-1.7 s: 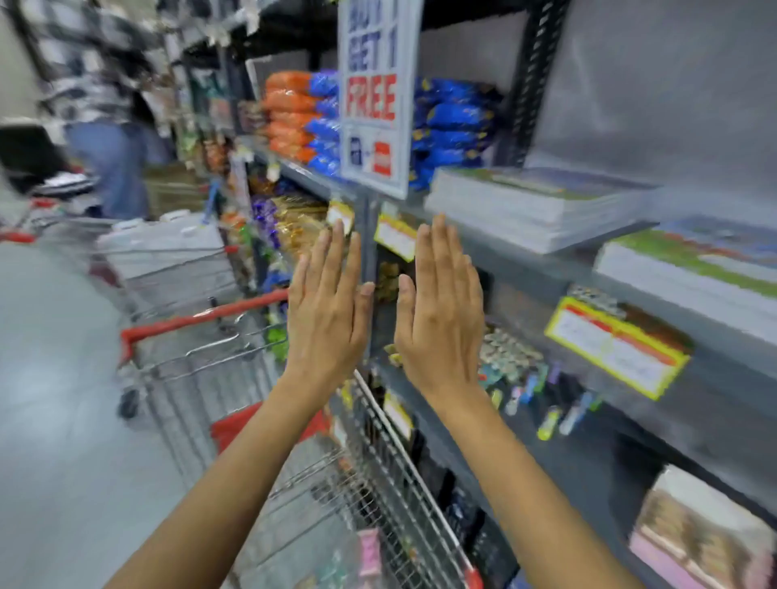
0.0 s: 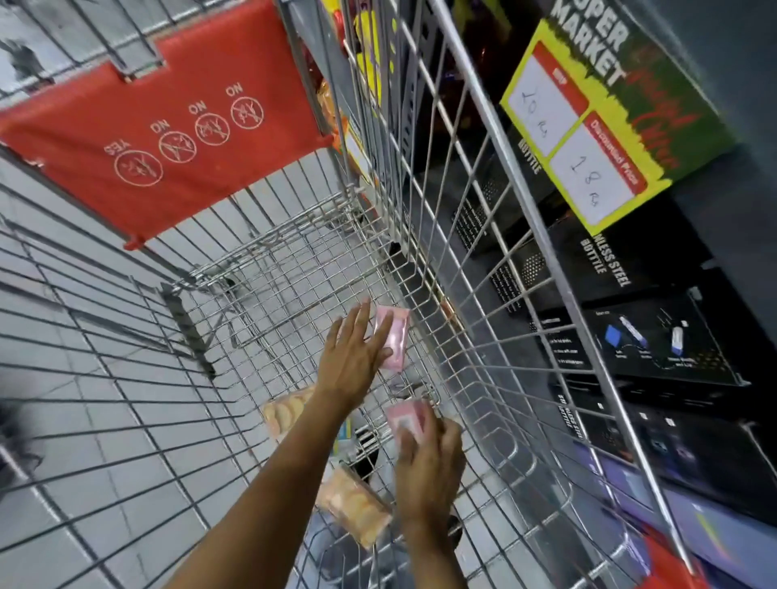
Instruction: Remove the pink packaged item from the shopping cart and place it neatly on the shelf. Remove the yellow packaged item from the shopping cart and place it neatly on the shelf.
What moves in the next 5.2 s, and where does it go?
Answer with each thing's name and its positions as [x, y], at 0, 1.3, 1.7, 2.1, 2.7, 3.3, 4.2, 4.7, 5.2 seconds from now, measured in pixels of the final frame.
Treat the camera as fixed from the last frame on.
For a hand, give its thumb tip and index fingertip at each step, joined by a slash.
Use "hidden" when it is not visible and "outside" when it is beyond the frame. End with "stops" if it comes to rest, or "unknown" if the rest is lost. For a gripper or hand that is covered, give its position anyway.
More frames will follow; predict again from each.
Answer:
pink eraser pack: [392, 336] [387, 330] [325, 305] [411, 55] hidden outside outside outside outside
pink eraser pack: [407, 421] [438, 395] [416, 382] [738, 294] hidden hidden hidden hidden hidden
left hand: [390, 343]/[384, 305] [404, 354]/[375, 307] [353, 345]/[296, 281] unknown
right hand: [401, 433]/[423, 402] [408, 407]/[444, 378] [382, 406]/[423, 367] [659, 385]/outside unknown

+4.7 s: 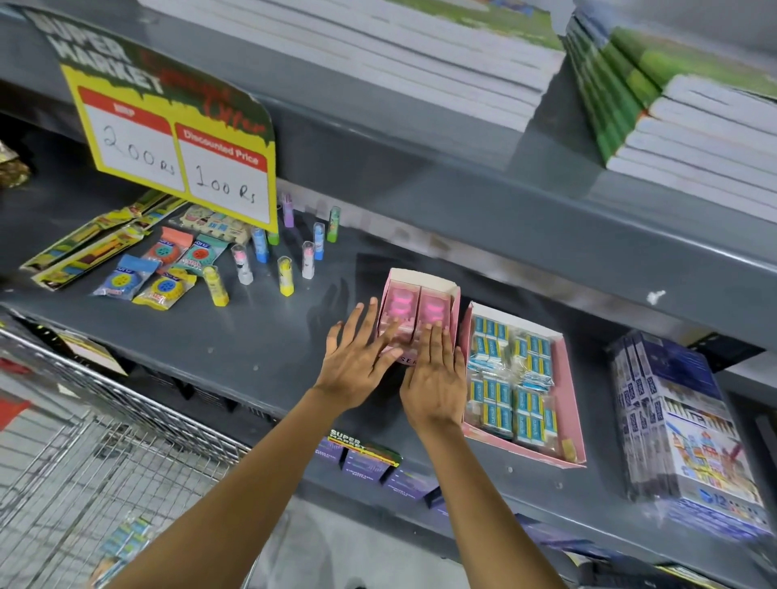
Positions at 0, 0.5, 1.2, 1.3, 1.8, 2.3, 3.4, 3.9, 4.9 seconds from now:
yellow eraser pack: [88, 588] [88, 588] [88, 588] [88, 588] [86, 571] [80, 585] [72, 518] outside [389, 308]
yellow eraser pack: outside outside outside outside [199, 550] [192, 520] [168, 491] [70, 429] [434, 318]
left hand: [396, 347]/[395, 313] [235, 335]/[222, 297] [65, 565]/[38, 559] [71, 572]/[41, 567] [74, 560]/[44, 564] outside/[63, 588] [101, 515]/[63, 510] [30, 456]/outside [400, 319]/[388, 287]
right hand: [416, 365]/[431, 333] [318, 349]/[330, 315] outside/[150, 544] outside/[153, 561] [182, 545]/[205, 496] [193, 551]/[171, 512] [165, 527]/[159, 486] [72, 472]/[65, 426] [419, 348]/[434, 320]

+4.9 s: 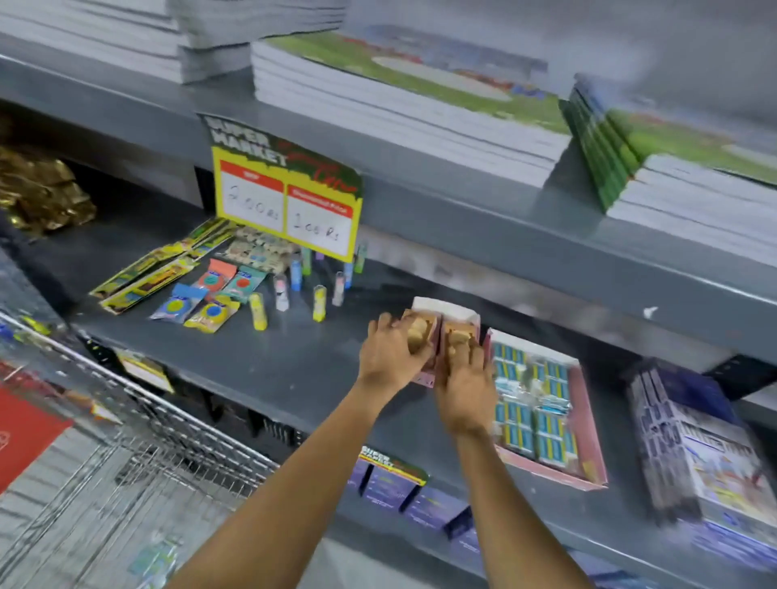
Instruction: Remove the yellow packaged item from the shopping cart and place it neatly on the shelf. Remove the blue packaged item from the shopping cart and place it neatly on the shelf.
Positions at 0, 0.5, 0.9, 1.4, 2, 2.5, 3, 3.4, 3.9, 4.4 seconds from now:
blue striped eraser pack: [163, 549] [163, 549] [163, 549] [163, 549] [163, 549] [163, 549] [163, 549] [146, 553] [140, 557] [124, 569]
blue striped eraser pack: [148, 567] [148, 567] [148, 567] [148, 567] [148, 567] [148, 567] [194, 548] [193, 542] [203, 529] [188, 517]
left hand: [428, 342]/[415, 313] [429, 335]/[423, 312] [429, 338]/[426, 325] [424, 342]/[423, 318] [77, 454]/[54, 432] [135, 543]/[106, 533] [148, 550]/[133, 518] [166, 550]/[142, 536] [167, 548]/[134, 538] [157, 559]/[123, 552]
right hand: [444, 369]/[457, 343] [461, 360]/[470, 333] [457, 363]/[471, 327] [458, 356]/[469, 326] [158, 454]/[157, 423] [137, 578]/[169, 557] [213, 550]/[221, 517] [201, 571]/[202, 528] [210, 546]/[224, 505] [188, 540]/[206, 499]

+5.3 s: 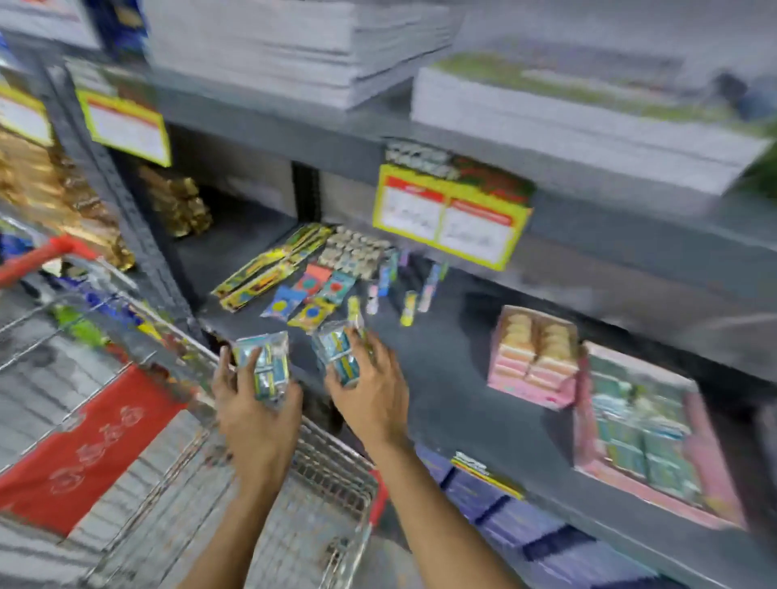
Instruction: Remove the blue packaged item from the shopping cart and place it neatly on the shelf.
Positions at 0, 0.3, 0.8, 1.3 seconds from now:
blue striped eraser pack: [263, 364] [528, 359] [640, 426] [633, 438]
blue striped eraser pack: [341, 352] [600, 376] [716, 454] [717, 444]
left hand: [308, 376]/[275, 349] [554, 386]/[526, 351] [661, 455]/[642, 415] [651, 453]/[622, 431]
right hand: [346, 368]/[366, 330] [577, 385]/[608, 361] [674, 470]/[717, 458] [686, 464]/[734, 448]

